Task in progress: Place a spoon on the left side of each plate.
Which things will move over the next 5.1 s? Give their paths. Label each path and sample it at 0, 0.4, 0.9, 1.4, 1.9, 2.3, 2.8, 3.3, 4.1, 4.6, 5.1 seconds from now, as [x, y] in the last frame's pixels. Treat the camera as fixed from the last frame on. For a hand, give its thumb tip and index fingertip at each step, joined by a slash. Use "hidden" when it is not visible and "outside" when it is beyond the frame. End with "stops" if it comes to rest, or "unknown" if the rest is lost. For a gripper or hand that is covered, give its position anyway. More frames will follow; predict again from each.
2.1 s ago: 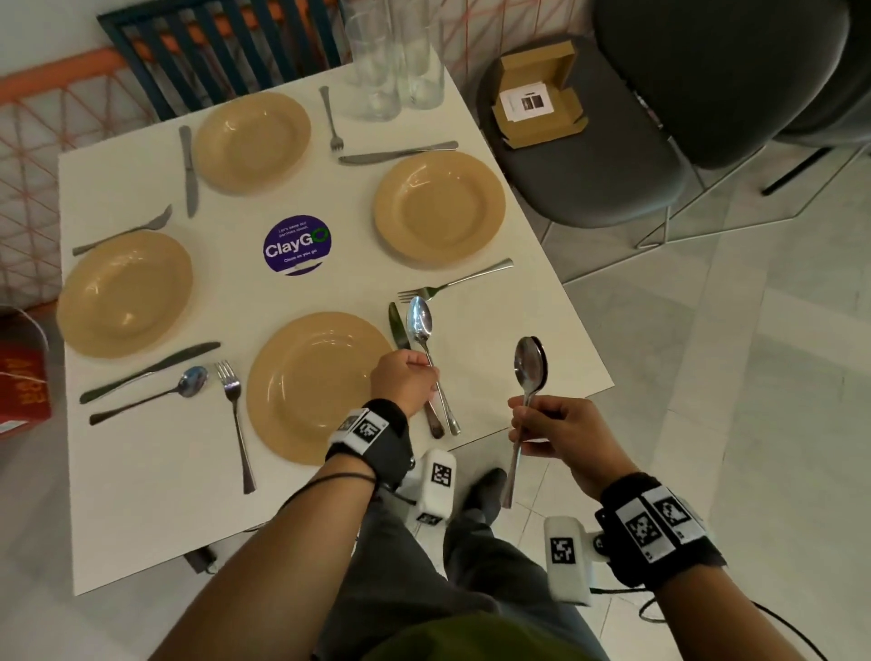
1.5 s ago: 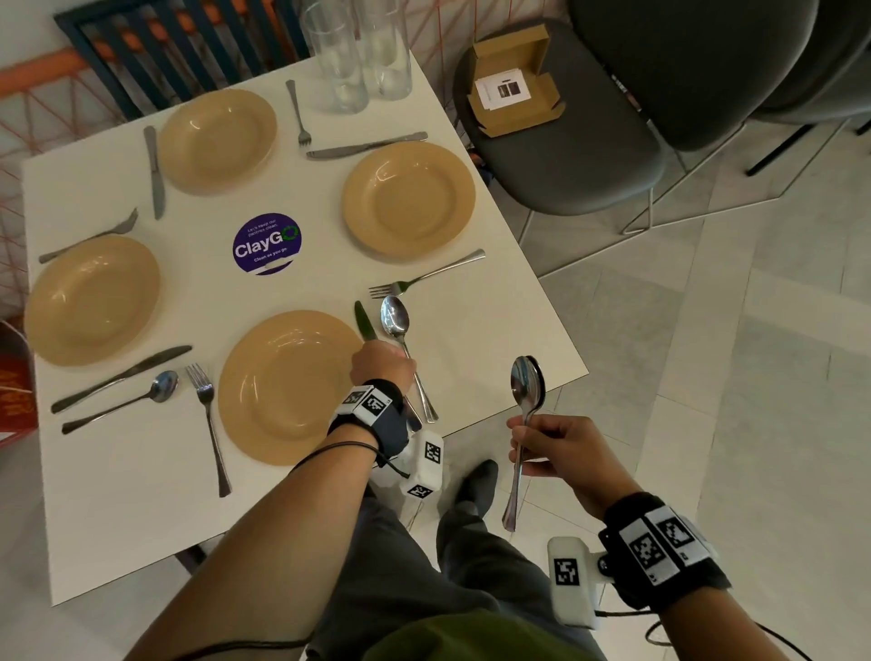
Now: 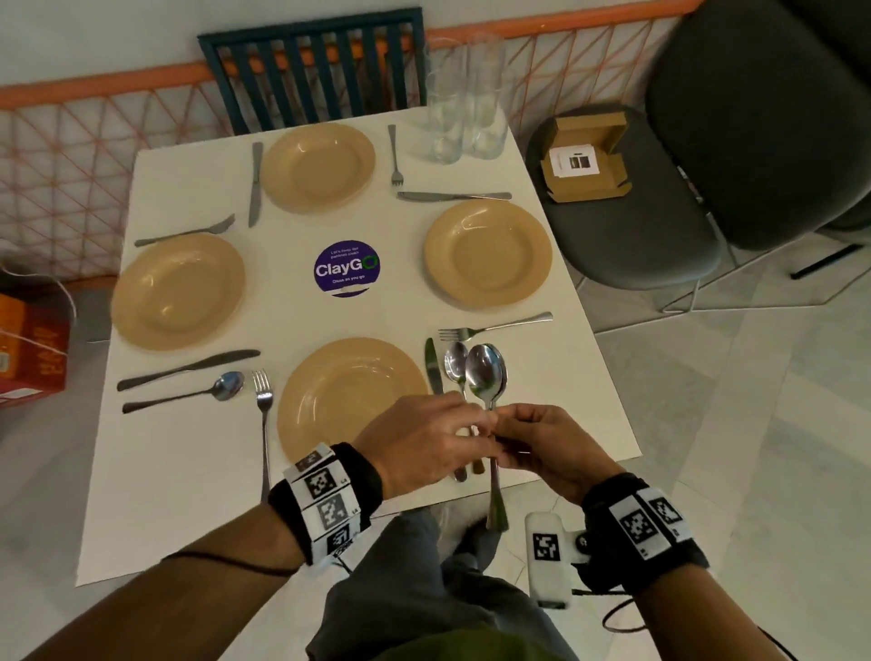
metal spoon: [491, 425] [438, 371] [407, 310] [399, 177] [450, 165] [458, 171] [457, 176] stops
metal spoon: [493, 428] [443, 375] [434, 335] [489, 293] [530, 269] [528, 263] [524, 261] [513, 258] [368, 250] [221, 224] hidden
left hand: [481, 454]/[502, 450] [430, 386]/[452, 393] [410, 301]/[427, 291] [425, 180]/[444, 166] [466, 164]/[480, 163] [473, 167]/[486, 165] [470, 173]/[483, 173] [465, 186]/[466, 185] [322, 274]/[334, 278] [177, 202]/[178, 203] unknown
right hand: [492, 420]/[479, 426] [437, 365]/[425, 375] [427, 317]/[416, 330] [488, 279]/[480, 294] [529, 261]/[521, 268] [525, 258]/[519, 263] [522, 254]/[514, 259] [512, 252]/[504, 258] [371, 246]/[368, 253] [348, 324]/[339, 337] unknown

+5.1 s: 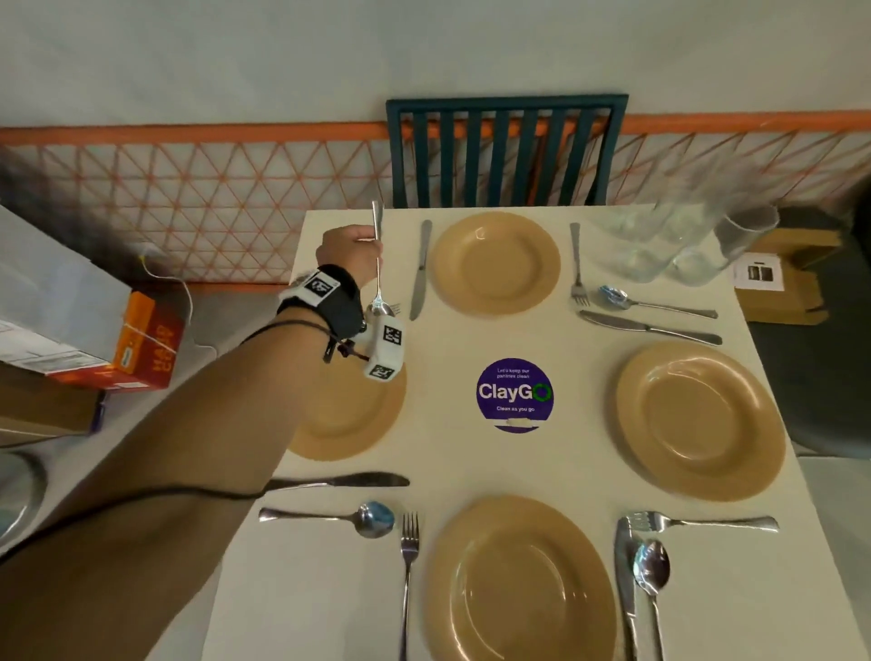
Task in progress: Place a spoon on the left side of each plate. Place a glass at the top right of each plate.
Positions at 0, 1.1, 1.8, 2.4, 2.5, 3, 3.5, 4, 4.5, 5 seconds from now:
clear drinking glass: [656, 243] [656, 243] [656, 243] [656, 243] [656, 243] [656, 243] [661, 234] [625, 235] [437, 315] [443, 311]
clear drinking glass: [721, 245] [721, 245] [721, 245] [721, 245] [721, 245] [721, 245] [722, 235] [721, 238] [697, 293] [571, 403]

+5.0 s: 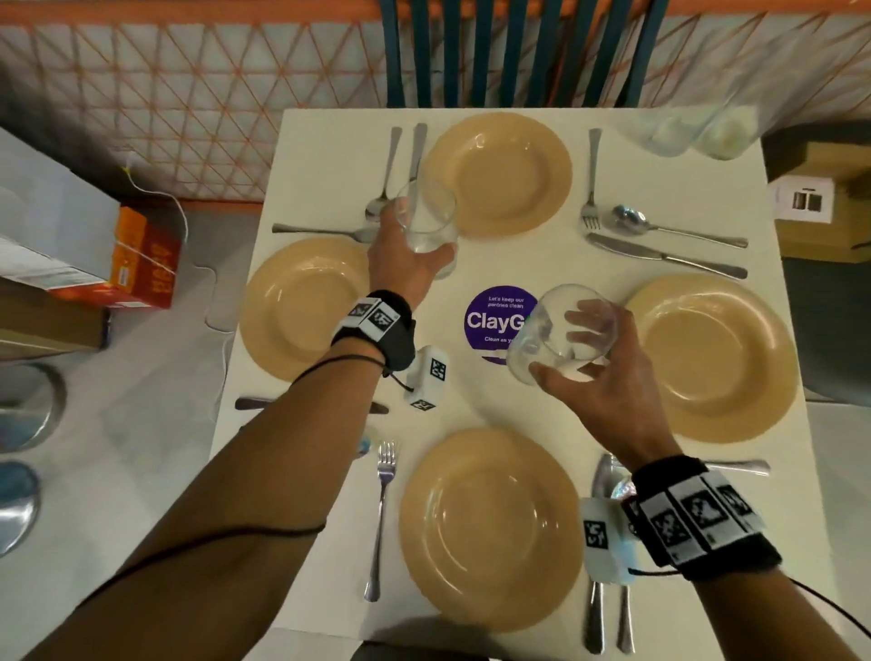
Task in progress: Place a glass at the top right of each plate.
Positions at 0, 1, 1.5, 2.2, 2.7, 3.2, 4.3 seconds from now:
clear drinking glass: [561, 335] [448, 352] [393, 360] stops
clear drinking glass: [687, 109] [687, 109] [687, 109] [687, 109] [697, 88] [655, 109] [628, 248]
clear drinking glass: [751, 109] [751, 109] [751, 109] [751, 109] [755, 99] [766, 97] [702, 347]

